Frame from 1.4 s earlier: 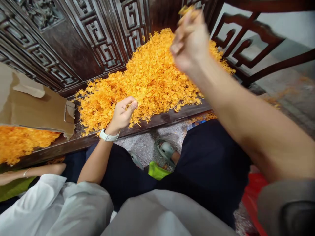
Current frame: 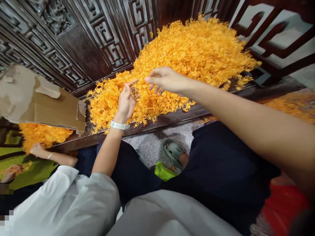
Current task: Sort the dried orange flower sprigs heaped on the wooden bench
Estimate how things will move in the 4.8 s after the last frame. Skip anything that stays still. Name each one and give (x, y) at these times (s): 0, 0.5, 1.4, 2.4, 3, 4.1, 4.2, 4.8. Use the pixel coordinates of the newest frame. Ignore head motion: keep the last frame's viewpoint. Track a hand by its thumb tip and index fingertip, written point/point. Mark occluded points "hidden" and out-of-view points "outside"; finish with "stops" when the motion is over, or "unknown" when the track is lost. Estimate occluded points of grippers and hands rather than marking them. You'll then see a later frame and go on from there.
orange flower sprig bunch: (133, 87) (135, 94) (122, 93) (116, 92) (126, 86) (109, 87) (110, 90) (133, 89)
left hand: (126, 84)/(139, 83) (132, 93)/(143, 84) (119, 85)/(126, 91) (111, 84)/(112, 87) (119, 79)/(127, 81) (109, 83)/(114, 88) (109, 83)/(112, 90) (139, 86)/(131, 85)
right hand: (138, 83)/(144, 82) (133, 98)/(141, 97) (159, 65)/(168, 71) (139, 133)/(140, 140) (133, 94)/(136, 91) (126, 106)/(126, 103) (138, 73)/(134, 67) (137, 84)/(140, 86)

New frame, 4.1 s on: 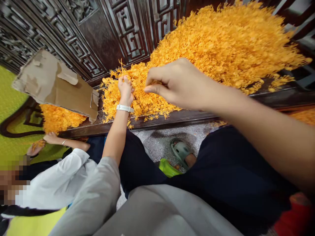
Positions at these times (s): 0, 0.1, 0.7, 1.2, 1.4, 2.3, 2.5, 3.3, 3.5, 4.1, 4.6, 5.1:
orange flower sprig bunch: (124, 76) (125, 79) (149, 79) (146, 81) (139, 82) (136, 80) (136, 79) (137, 82) (134, 81) (147, 86) (131, 81) (143, 81)
left hand: (124, 72)/(128, 77) (124, 72)/(127, 79) (157, 76)/(148, 75) (155, 76)/(151, 85) (149, 74)/(145, 85) unknown
right hand: (144, 94)/(144, 91) (161, 59)/(157, 52) (155, 74)/(158, 76) (186, 38)/(192, 46) (188, 47)/(193, 58) (146, 118)/(150, 112) (162, 60)/(166, 61) (194, 37)/(197, 48) (177, 76)/(187, 80) (160, 87)/(167, 81) (168, 85)/(175, 82) (155, 87)/(160, 85)

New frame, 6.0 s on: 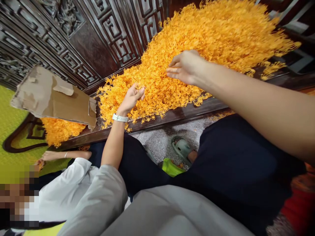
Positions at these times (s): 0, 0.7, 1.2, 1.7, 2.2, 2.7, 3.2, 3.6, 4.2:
orange flower sprig bunch: (138, 88) (129, 80) (106, 81) (103, 80) (137, 73) (126, 80) (129, 79) (146, 92) (137, 93)
left hand: (146, 88)/(143, 89) (138, 76)/(138, 84) (99, 71)/(106, 83) (91, 74)/(110, 82) (144, 83)/(139, 84) (138, 84)/(132, 91) (139, 83)/(133, 89) (160, 90)/(152, 98) (150, 93)/(145, 99)
right hand: (167, 62)/(170, 58) (150, 106)/(159, 98) (169, 41)/(167, 52) (136, 79)/(137, 93) (140, 58)/(147, 73) (197, 33)/(197, 39) (172, 53)/(173, 43) (153, 46)/(160, 67) (189, 30)/(200, 23)

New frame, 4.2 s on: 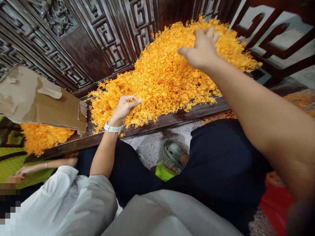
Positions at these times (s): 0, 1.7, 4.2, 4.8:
orange flower sprig bunch: (131, 100) (132, 96) (139, 96) (128, 103)
left hand: (144, 101)/(139, 106) (136, 89)/(141, 91) (146, 98)/(142, 108) (136, 100)/(132, 111)
right hand: (178, 47)/(187, 41) (143, 68)/(149, 75) (128, 63)/(143, 76) (177, 29)/(176, 52)

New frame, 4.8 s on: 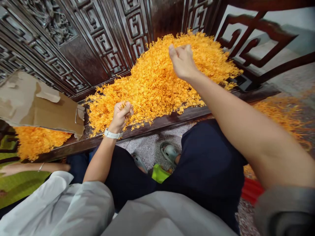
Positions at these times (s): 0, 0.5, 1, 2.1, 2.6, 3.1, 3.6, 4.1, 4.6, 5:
orange flower sprig bunch: (124, 105) (130, 104) (120, 100) outside hidden hidden hidden hidden hidden hidden
orange flower sprig cluster: hidden hidden hidden hidden hidden hidden hidden hidden (133, 50) (136, 39)
left hand: (132, 102)/(128, 112) (140, 101)/(134, 110) (124, 96)/(127, 106) (124, 102)/(132, 105) (100, 98)/(103, 100) (110, 110)/(107, 107) (112, 105)/(110, 103) (117, 108)/(111, 104) (115, 99)/(98, 92) (132, 98)/(123, 85)
right hand: (167, 41)/(167, 60) (137, 64)/(148, 75) unknown

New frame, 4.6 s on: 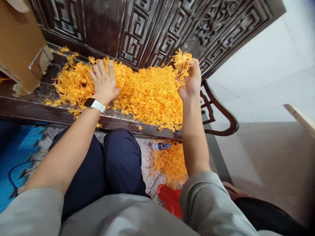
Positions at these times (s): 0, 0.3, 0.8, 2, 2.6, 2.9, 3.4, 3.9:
orange flower sprig cluster: (182, 66) (193, 63) (170, 63) (151, 96) (156, 98) (152, 95) (150, 96) (148, 99)
left hand: (131, 85)/(112, 62) (153, 98)/(149, 80) (151, 81)/(151, 82) (146, 74)/(150, 84) (154, 99)/(149, 104) (149, 96)/(146, 102) stops
right hand: (189, 61)/(173, 72) (204, 59)/(199, 64) (176, 84)/(172, 85) (161, 89)/(156, 88) (171, 77)/(164, 87) (189, 72)/(182, 80) (150, 85)/(150, 95) (183, 71)/(180, 80)

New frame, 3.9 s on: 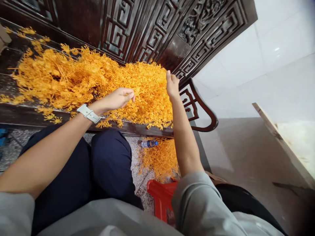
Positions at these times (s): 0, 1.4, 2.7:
orange flower sprig cluster: (133, 97) (138, 97) (139, 113)
left hand: (135, 97)/(133, 103) (136, 98)/(144, 88) (145, 109)/(143, 106)
right hand: (170, 69)/(166, 78) (144, 88)/(141, 95) (142, 115)/(142, 121)

